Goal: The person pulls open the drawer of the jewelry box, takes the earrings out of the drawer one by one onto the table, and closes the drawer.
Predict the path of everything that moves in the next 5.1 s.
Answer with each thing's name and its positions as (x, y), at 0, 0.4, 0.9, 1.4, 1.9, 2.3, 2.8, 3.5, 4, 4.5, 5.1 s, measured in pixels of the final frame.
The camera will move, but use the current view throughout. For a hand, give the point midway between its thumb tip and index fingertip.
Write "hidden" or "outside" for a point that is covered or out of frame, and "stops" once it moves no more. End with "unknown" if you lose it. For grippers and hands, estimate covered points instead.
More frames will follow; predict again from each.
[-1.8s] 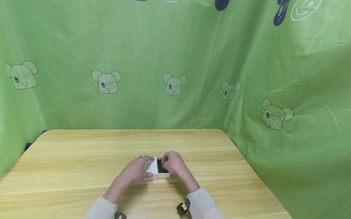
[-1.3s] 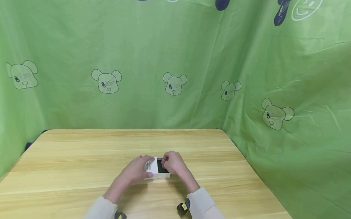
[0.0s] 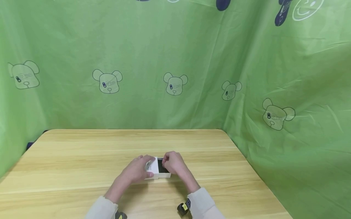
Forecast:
tiny stud earring: hidden hidden hidden hidden (163, 165) (164, 163) (164, 161) (165, 160) (166, 159) (171, 157) (177, 155)
right hand: (173, 164) (173, 164) (173, 164) (174, 164) (174, 163) (175, 162) (175, 161) (175, 160) (176, 159) (180, 156) (186, 154)

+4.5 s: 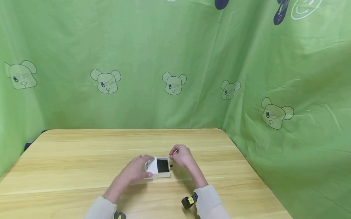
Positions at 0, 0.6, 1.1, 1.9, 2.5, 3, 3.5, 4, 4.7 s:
tiny stud earring: (170, 157) (177, 155) (180, 156) (184, 158) (186, 160) (186, 160) (186, 160) (186, 160) hidden
right hand: (179, 156) (185, 154) (190, 154) (194, 156) (196, 157) (196, 158) (196, 158) (196, 158) (193, 152)

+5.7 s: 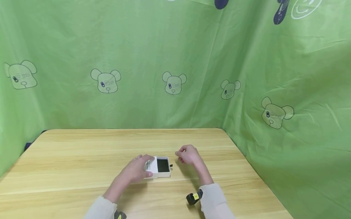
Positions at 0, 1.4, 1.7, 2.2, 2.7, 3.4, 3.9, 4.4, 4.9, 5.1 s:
right hand: (185, 154) (177, 161) (177, 162) (177, 162) (177, 162) (177, 163) (177, 162) (174, 162) (172, 163) (171, 163)

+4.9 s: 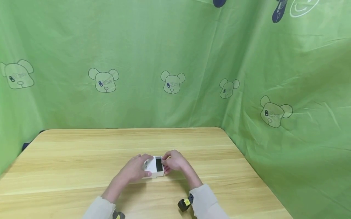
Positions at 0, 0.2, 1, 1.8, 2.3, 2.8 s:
right hand: (171, 162) (170, 162) (165, 161) (163, 165) (163, 164) unknown

